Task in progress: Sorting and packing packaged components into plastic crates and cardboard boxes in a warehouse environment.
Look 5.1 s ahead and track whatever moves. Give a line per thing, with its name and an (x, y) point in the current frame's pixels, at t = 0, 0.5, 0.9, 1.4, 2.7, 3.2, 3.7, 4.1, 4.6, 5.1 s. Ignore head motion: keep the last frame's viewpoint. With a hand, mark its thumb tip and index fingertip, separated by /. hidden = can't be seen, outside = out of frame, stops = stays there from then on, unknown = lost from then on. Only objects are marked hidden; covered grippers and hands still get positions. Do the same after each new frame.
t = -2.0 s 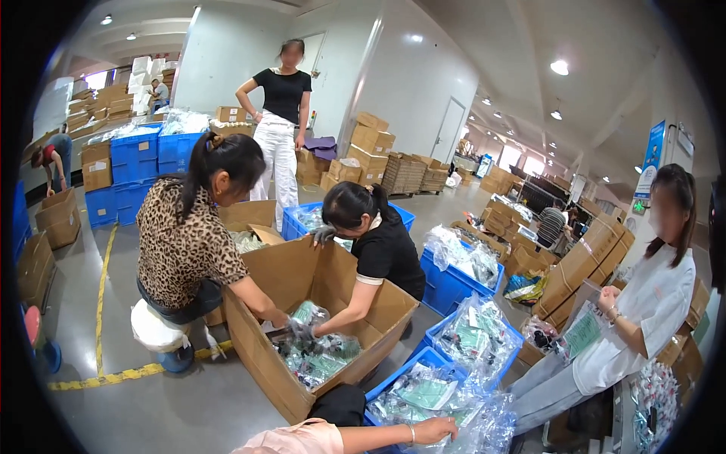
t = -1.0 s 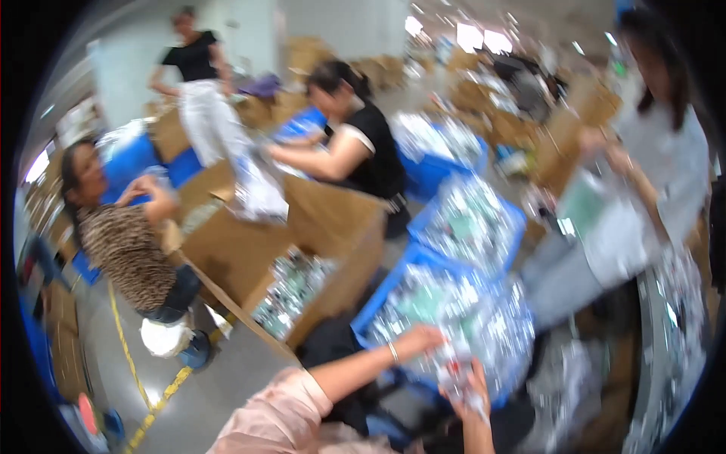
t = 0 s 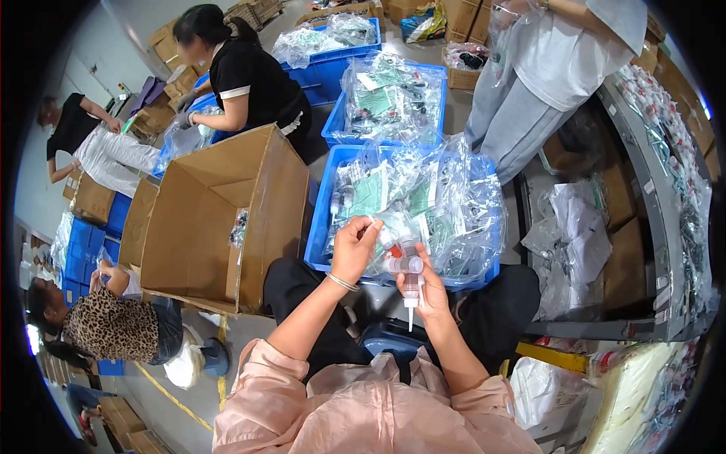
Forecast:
bunch of small red-capped squeeze bottles: (408, 272) (383, 272) (393, 257) (426, 238) (419, 313) hidden hidden hidden hidden hidden
clear parts bag with green leaflet: (397, 213) (385, 207) (380, 206) (386, 186) (359, 216) hidden hidden hidden hidden hidden
clear parts bag with green leaflet: hidden hidden hidden hidden hidden (269, 235) (269, 235) (269, 235) (278, 226) (245, 238)
left hand: (380, 226)/(381, 231) (378, 216)/(375, 214) (378, 219)/(375, 217) (356, 211)/(356, 208) (254, 173)/(258, 168) (284, 256)/(283, 256) (313, 238)/(316, 239) (322, 217)/(319, 214) (288, 215)/(284, 215) (245, 221)/(241, 219)
right hand: (420, 263)/(416, 245) (400, 242)/(402, 227) (388, 252)/(397, 234) (430, 213)/(431, 197) (417, 311)/(416, 293) (390, 338)/(385, 330) (402, 302)/(399, 295) (407, 280)/(404, 270) (418, 301)/(414, 291) (365, 287)/(358, 278)

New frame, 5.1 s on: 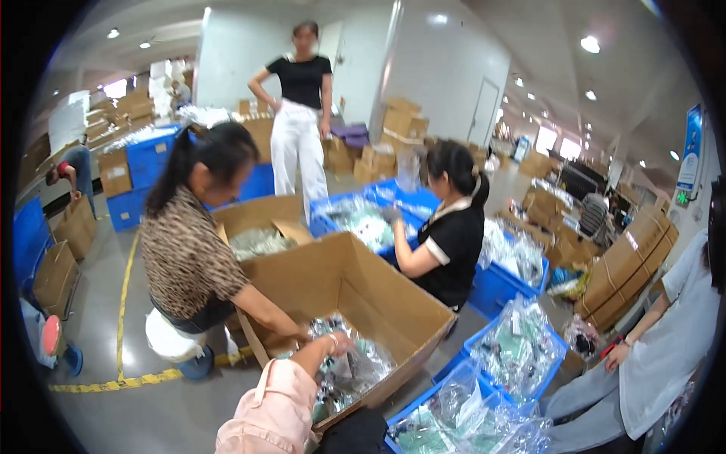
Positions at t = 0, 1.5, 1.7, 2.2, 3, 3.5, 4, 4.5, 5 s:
clear parts bag with green leaflet: (354, 365) (539, 384) (511, 438) outside outside outside outside outside outside
left hand: (349, 340)/(347, 334) (544, 291)/(562, 286) (529, 390)/(547, 392) outside outside outside outside outside outside

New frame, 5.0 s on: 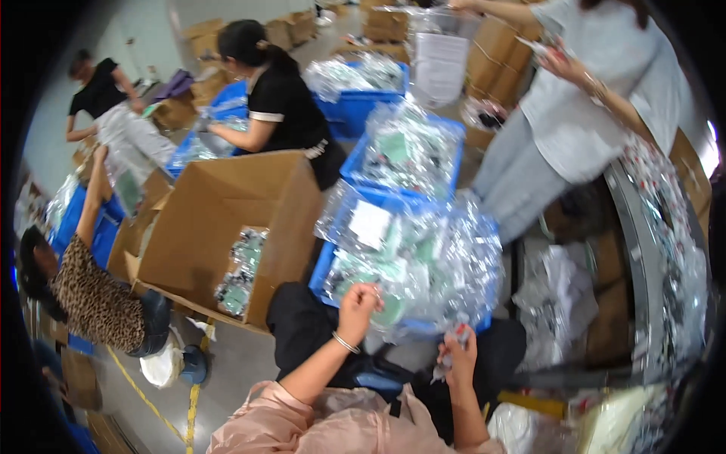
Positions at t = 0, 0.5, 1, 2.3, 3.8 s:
bunch of small red-capped squeeze bottles: (451, 350) (426, 324) (406, 309) (387, 366) hidden
clear parts bag with green leaflet: (395, 304) (397, 306) (378, 307) (369, 277) (369, 277)
clear parts bag with green leaflet: hidden hidden hidden (285, 254) (241, 212)
left hand: (375, 293)/(376, 295) (378, 297)/(380, 298) (356, 281)/(360, 285) (267, 254)/(267, 254) (233, 186)/(234, 196)
right hand: (451, 339)/(462, 326) (415, 317)/(415, 299) (390, 303)/(392, 285) (396, 378)/(391, 364) (381, 302)/(380, 295)

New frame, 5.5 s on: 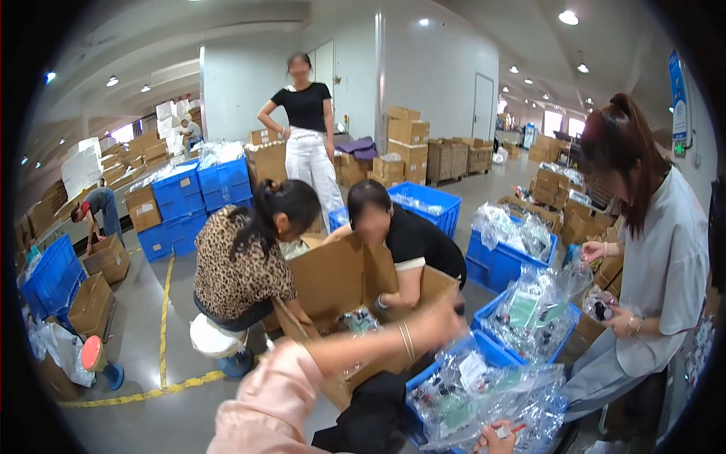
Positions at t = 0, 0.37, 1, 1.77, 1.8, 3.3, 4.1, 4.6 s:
bunch of small red-capped squeeze bottles: (499, 435) (488, 435) (492, 449) (496, 453) (496, 450) outside (501, 447) outside
clear parts bag with green leaflet: (499, 392) (495, 396) (514, 406) (526, 406) (524, 410) (500, 419) (486, 425) (481, 412)
left hand: (460, 328)/(457, 328) (466, 326)/(466, 325) (485, 441)/(496, 427) outside/(481, 449) outside/(478, 451) (465, 419)/(470, 406) (471, 413)/(473, 414) (480, 431)/(485, 428)
right hand: (487, 427)/(491, 424) (478, 425)/(488, 421) (493, 436)/(493, 433) (481, 452)/outside (480, 450)/(478, 452) outside (488, 443)/(487, 433) outside

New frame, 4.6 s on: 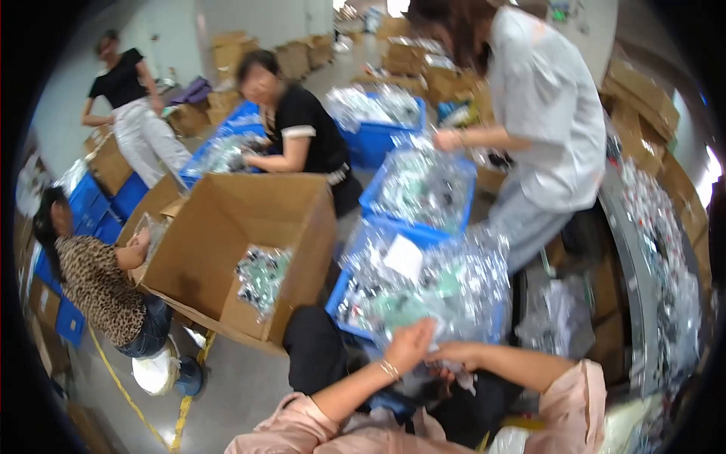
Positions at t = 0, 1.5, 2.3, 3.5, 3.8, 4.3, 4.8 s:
bunch of small red-capped squeeze bottles: (454, 369) (544, 338) (499, 373) hidden hidden hidden hidden
clear parts bag with green leaflet: (420, 309) (486, 300) (469, 289) stops
left hand: (430, 330)/(433, 323) (483, 245)/(484, 249) (459, 354)/(458, 332) (390, 374)/(391, 372) (384, 370)/(387, 370) (372, 346)/(379, 347) (369, 353)/(377, 355)
right hand: (424, 359)/(424, 363) (547, 323)/(541, 301) (504, 358)/(493, 348) (430, 363)/(423, 362) (420, 353)/(413, 348) (409, 330)/(402, 320) (409, 345)/(404, 330)

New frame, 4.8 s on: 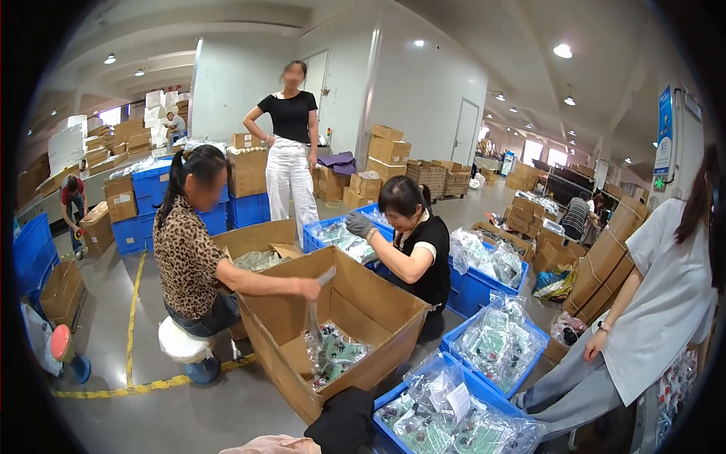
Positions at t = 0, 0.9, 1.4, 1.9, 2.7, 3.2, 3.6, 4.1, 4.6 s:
clear parts bag with white-backed leaflet: (453, 396) (453, 396) (468, 402) (465, 404) (469, 412) stops
clear parts bag with green leaflet: hidden hidden hidden hidden hidden (381, 370) (374, 377) (380, 385) (375, 377)
left hand: (385, 450)/outside (424, 396)/(423, 392) (467, 411)/(467, 406) (467, 417)/(471, 401) (468, 401)/(470, 394) (356, 374)/(348, 372) (391, 383)/(385, 375) (379, 386)/(373, 392) (362, 367)/(359, 370)

